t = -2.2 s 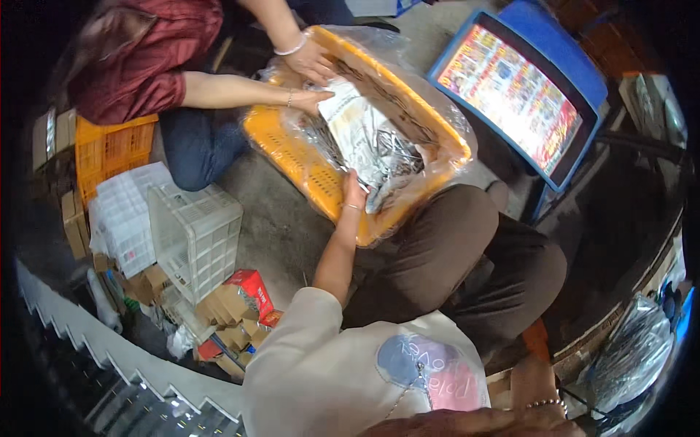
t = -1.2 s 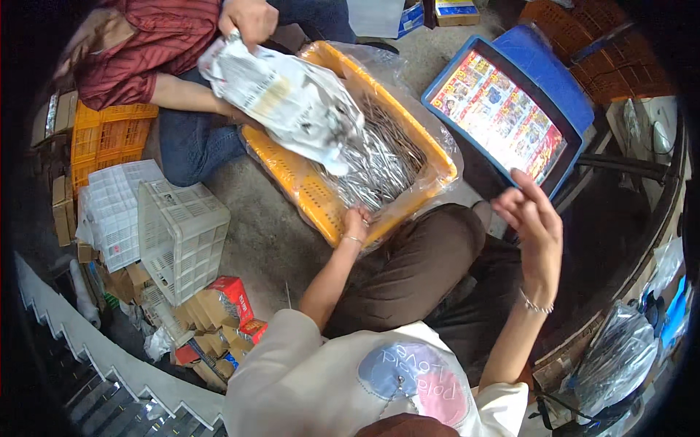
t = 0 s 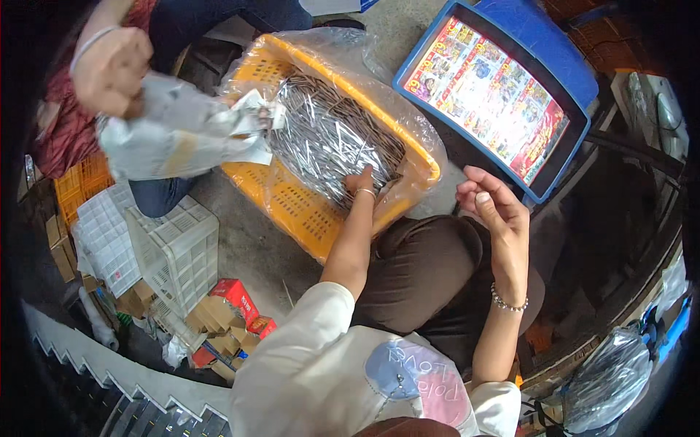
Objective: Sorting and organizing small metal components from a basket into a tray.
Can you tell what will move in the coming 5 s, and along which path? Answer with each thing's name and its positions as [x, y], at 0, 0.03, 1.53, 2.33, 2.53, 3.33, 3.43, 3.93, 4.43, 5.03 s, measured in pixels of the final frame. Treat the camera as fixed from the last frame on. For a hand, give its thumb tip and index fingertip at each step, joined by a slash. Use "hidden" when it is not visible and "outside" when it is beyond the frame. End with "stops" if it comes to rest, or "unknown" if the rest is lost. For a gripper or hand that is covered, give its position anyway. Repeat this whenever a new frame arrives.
bundle of silver metal rods: hidden hidden hidden hidden hidden [324, 376] [325, 389] [344, 386] [364, 390] [380, 373]
left hand: [373, 165]/[347, 180] [370, 167]/[347, 179] [365, 176]/[352, 169] [368, 190]/[357, 181] [362, 180]/[351, 168] [357, 353]/[359, 350] [361, 367]/[358, 364] [366, 366]/[373, 367] [355, 352]/[380, 344] [370, 327]/[387, 328]
right hand: [480, 195]/[470, 175] [479, 194]/[469, 174] [493, 153]/[486, 136] [483, 167]/[479, 148] [478, 179]/[476, 155] [350, 351]/[313, 340] [357, 357]/[329, 338] [377, 361]/[372, 349] [364, 376]/[373, 372] [372, 368]/[371, 355]

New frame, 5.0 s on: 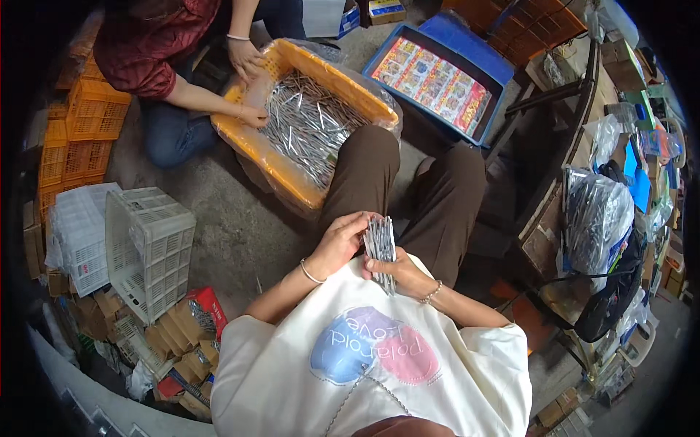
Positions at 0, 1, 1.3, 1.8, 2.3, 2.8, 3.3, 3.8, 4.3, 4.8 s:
bundle of silver metal rods: [381, 251] [388, 245] [399, 205] [482, 100] [465, 116] [463, 105] stops
left hand: [363, 217]/[378, 219] [360, 214]/[377, 217] [348, 197]/[365, 199] [328, 142]/[337, 141] [391, 91]/[397, 94] [446, 90]/[444, 94] [311, 165]/[312, 164] [350, 153]/[349, 143] [357, 149]/[362, 139] [356, 151]/[361, 143]
right hand: [369, 266]/[365, 258] [375, 268]/[371, 263] [384, 221]/[379, 217] [464, 102]/[464, 104] [456, 124]/[467, 128] [474, 116]/[475, 113] [464, 103]/[457, 93] [417, 88]/[413, 85] [406, 77]/[402, 73] [407, 78]/[403, 75]

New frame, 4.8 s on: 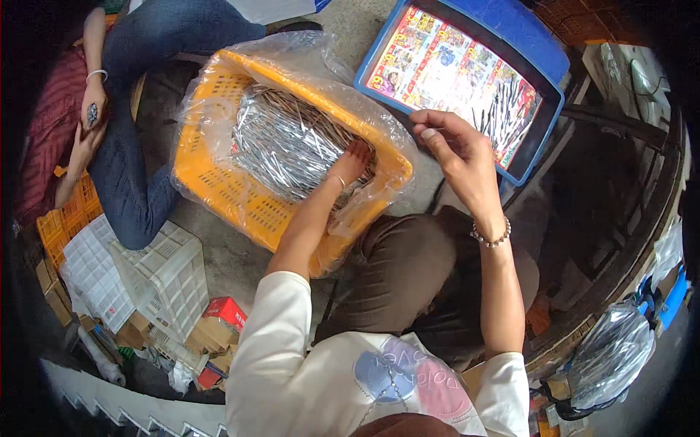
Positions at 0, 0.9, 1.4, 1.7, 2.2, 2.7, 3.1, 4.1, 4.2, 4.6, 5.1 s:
bundle of silver metal rods: hidden [355, 172] [329, 203] [326, 204] [300, 241] [372, 377] [377, 379] [375, 368] [380, 368] [368, 344] [369, 343]
left hand: [361, 164]/[367, 151] [350, 166]/[357, 163] [334, 190]/[334, 190] [336, 197]/[336, 194] [297, 217]/[294, 203] [387, 382]/[391, 364] [386, 379]/[395, 357] [378, 365]/[388, 344] [383, 361]/[391, 344] [394, 345]/[400, 332] [394, 341]/[398, 326]
right hand: [428, 130]/[420, 119] [415, 130]/[404, 120] [420, 124]/[401, 114] [424, 136]/[408, 122] [403, 223]/[390, 199] [377, 370]/[353, 350] [387, 386]/[359, 358] [401, 386]/[363, 347] [409, 391]/[372, 350] [375, 341]/[346, 312] [378, 345]/[344, 313]

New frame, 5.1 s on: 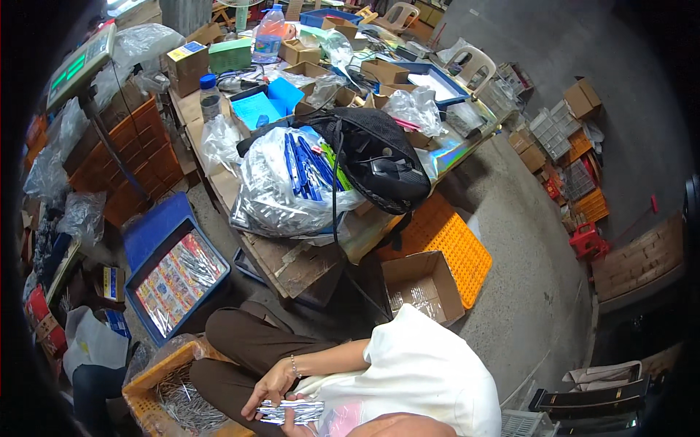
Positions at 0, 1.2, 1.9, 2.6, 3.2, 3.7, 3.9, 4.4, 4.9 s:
left hand: [300, 394]/[294, 386] [294, 396]/[288, 390] [292, 395]/[282, 385] [293, 395]/[285, 384] [295, 395]/[285, 384] [293, 392]/[286, 384] [292, 393]/[283, 383] [295, 400]/[286, 390] [294, 404]/[283, 395]
right hand: [285, 407]/[247, 415] [268, 399]/[248, 398] [260, 391]/[246, 390] [259, 389]/[253, 391] [266, 390]/[258, 395] [272, 390]/[266, 385] [271, 389]/[264, 384] [272, 394]/[267, 390] [262, 397]/[260, 398]

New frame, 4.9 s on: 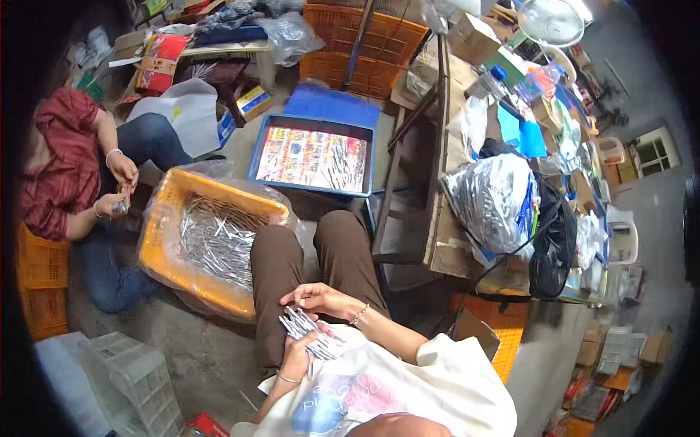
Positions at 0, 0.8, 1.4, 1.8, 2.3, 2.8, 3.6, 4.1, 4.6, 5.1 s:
bundle of silver metal rods: [308, 334] [293, 205] [341, 174] [336, 173] [336, 173] [336, 173] [336, 173] [336, 173] [336, 173] hidden
bundle of silver metal rods: hidden hidden hidden hidden hidden hidden hidden [240, 243] [243, 269] [250, 266]
left hand: [316, 333]/[315, 319] [293, 202]/[296, 190] [348, 178]/[340, 170] [292, 167]/[289, 162] [249, 277]/[246, 278] [241, 254]/[242, 236] [240, 237]/[242, 230] [239, 251]/[241, 245] [245, 259]/[243, 257] [255, 255]/[252, 255]
right hand: [301, 303]/[299, 303] [332, 172]/[328, 167] [322, 173]/[316, 171] [320, 176]/[314, 172] [310, 190]/[307, 184] [303, 193]/[299, 190] [300, 195]/[296, 193] [301, 193]/[296, 191] [293, 198]/[288, 196] [290, 204]/[285, 202]

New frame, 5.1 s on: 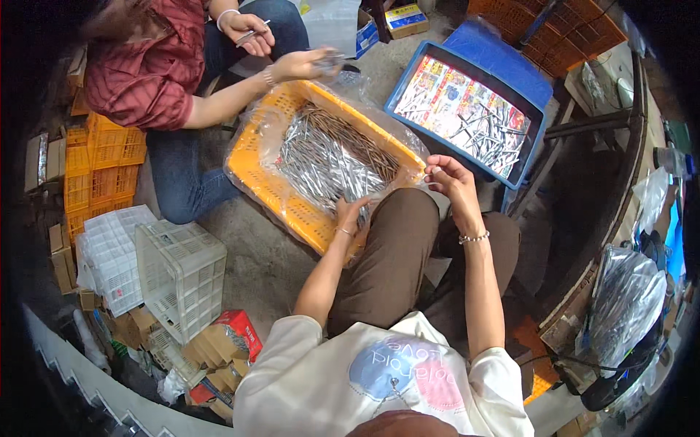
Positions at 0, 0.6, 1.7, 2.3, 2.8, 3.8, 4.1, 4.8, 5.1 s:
bundle of silver metal rods: [357, 205] [359, 213] [336, 252] [397, 352] [400, 347] [399, 344] [406, 336] [484, 128] [498, 140]
left hand: [367, 195]/[363, 193] [369, 200]/[367, 198] [346, 248]/[354, 228] [402, 355]/[416, 335] [403, 347]/[418, 326] [407, 349]/[415, 328] [414, 342]/[418, 320] [486, 138]/[480, 126] [494, 131]/[487, 119]
right hand: [435, 168]/[430, 162] [437, 168]/[430, 163] [423, 205]/[408, 177] [406, 323]/[382, 302] [424, 321]/[395, 305] [418, 322]/[392, 292] [427, 296]/[403, 276] [527, 202]/[512, 186] [519, 196]/[505, 185]

